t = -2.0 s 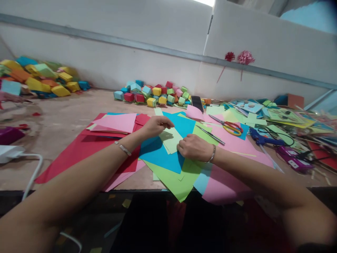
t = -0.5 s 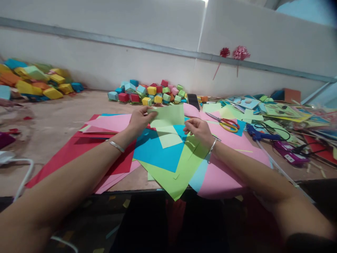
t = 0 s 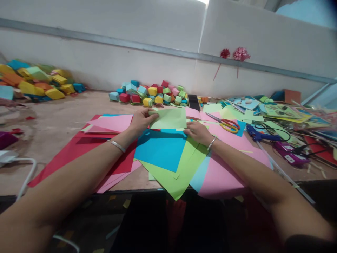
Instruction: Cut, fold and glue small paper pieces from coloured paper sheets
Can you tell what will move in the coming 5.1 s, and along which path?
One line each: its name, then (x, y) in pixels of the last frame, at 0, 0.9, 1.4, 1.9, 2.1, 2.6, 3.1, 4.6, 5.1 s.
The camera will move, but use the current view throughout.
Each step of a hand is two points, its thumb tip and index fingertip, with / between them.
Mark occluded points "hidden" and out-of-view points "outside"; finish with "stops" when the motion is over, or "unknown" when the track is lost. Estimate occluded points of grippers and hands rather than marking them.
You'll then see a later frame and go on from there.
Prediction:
light green paper strip with lengthwise folds: (168, 118) (174, 133) (173, 136) stops
flat light green paper rectangle: (180, 129) (182, 122) stops
left hand: (159, 115)/(156, 114) (163, 129)/(163, 131) (161, 129)/(162, 133) (161, 130)/(161, 134) (160, 129)/(163, 132) (160, 130)/(164, 134) (161, 131)/(164, 134) (161, 134)/(164, 136) (165, 133)/(165, 135)
right hand: (183, 131)/(183, 130) (190, 131)/(185, 131) (187, 132)/(187, 135) (185, 133)/(187, 136) (185, 133)/(186, 137) (184, 133)/(186, 136) (184, 133)/(185, 136) (184, 134)/(185, 136) (178, 134)/(172, 132)

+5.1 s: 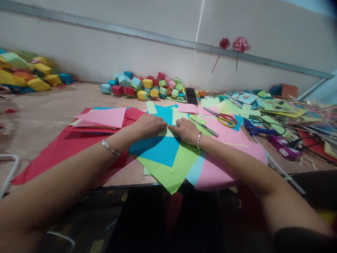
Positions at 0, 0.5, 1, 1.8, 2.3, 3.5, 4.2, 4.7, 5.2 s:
light green paper strip with lengthwise folds: (170, 132) (168, 132) (168, 132) (176, 131) (168, 132) (172, 130) (170, 115) (172, 121) (167, 127)
left hand: (161, 128)/(161, 129) (160, 128)/(157, 131) (157, 126)/(154, 131) (178, 138)/(175, 129) (145, 128)/(143, 130) (166, 124)/(163, 125) (171, 113)/(170, 120) (172, 126)/(173, 122) (167, 129)/(168, 128)
right hand: (175, 128)/(169, 127) (178, 128)/(174, 126) (177, 129)/(171, 128) (183, 131)/(183, 133) (184, 131)/(184, 134) (181, 128)/(183, 131) (175, 126)/(177, 125) (183, 118)/(179, 115) (177, 126)/(174, 131)

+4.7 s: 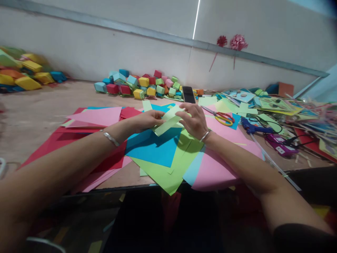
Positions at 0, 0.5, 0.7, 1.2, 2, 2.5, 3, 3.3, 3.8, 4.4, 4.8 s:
light green paper strip with lengthwise folds: (168, 120) (164, 127) (161, 132) (163, 139) (163, 133) (162, 134) (162, 133) (162, 134) stops
left hand: (169, 125)/(170, 122) (164, 129)/(165, 128) (161, 131)/(163, 126) (161, 147)/(155, 145) (152, 132)/(157, 130) (151, 132)/(154, 134) (151, 130)/(153, 135) (149, 131)/(152, 138) (145, 134)/(152, 140) (144, 134)/(151, 141) (148, 139)/(148, 146)
right hand: (180, 118)/(176, 115) (174, 126)/(171, 131) (171, 131)/(170, 137) (170, 137)/(169, 139) (172, 132)/(174, 134) (173, 131)/(172, 135) (172, 132)/(172, 135) (173, 134)/(175, 137) (173, 133)/(177, 138) (175, 133)/(177, 139) (172, 136)/(177, 142)

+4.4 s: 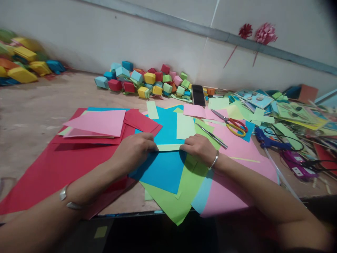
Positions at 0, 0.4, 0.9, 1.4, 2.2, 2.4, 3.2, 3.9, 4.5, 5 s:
left hand: (150, 145)/(157, 152) (154, 151)/(153, 158) (173, 162)/(167, 148) (175, 159)/(162, 155) (165, 157)/(158, 148) (167, 158)/(157, 147) (168, 158)/(158, 145) (168, 158)/(158, 144) (169, 158)/(166, 143) (168, 158)/(165, 144)
right hand: (184, 144)/(185, 149) (180, 148)/(185, 153) (182, 149)/(185, 154) (182, 149)/(185, 154) (168, 151)/(167, 149) (171, 152)/(170, 149) unknown

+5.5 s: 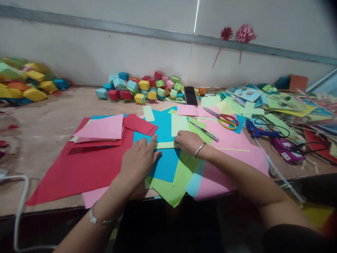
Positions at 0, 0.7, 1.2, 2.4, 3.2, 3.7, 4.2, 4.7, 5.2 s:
light green paper strip with lengthwise folds: (165, 145) (158, 135) (157, 144) (160, 147) stops
left hand: (158, 151)/(155, 136) (165, 140)/(155, 134) (158, 146)/(157, 146) (151, 153)/(151, 157) (152, 151)/(149, 155) stops
right hand: (177, 144)/(177, 145) (168, 147)/(166, 150) (170, 136)/(167, 139) (170, 146)/(172, 148) (167, 148)/(172, 148) (174, 146)/(175, 147) (168, 148)/(167, 149) (182, 152)/(182, 158) (168, 151)/(169, 153)

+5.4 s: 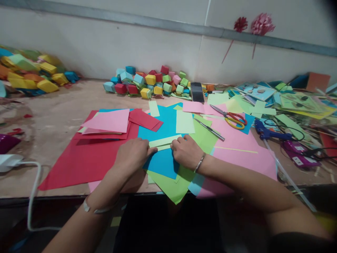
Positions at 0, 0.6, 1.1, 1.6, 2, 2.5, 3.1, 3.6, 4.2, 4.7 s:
light green paper strip with lengthwise folds: (162, 144) (161, 144) (161, 143) (161, 143) (161, 147) (170, 133) (160, 145) (162, 145) stops
left hand: (155, 147)/(145, 153) (148, 150)/(149, 150) (155, 160)/(157, 152) (153, 147)/(151, 145) (148, 147)/(155, 146) (156, 133)/(145, 118) (159, 148)/(160, 141) (155, 152)/(155, 155) (152, 150)/(150, 155) (152, 148)/(149, 156)
right hand: (173, 148)/(174, 151) (175, 149)/(175, 153) (174, 150)/(174, 153) (173, 149)/(174, 153) (166, 144)/(170, 144) (174, 139)/(177, 136) (172, 138)/(171, 145) (173, 144)/(174, 148) (175, 142)/(177, 144) (175, 142)/(177, 144)

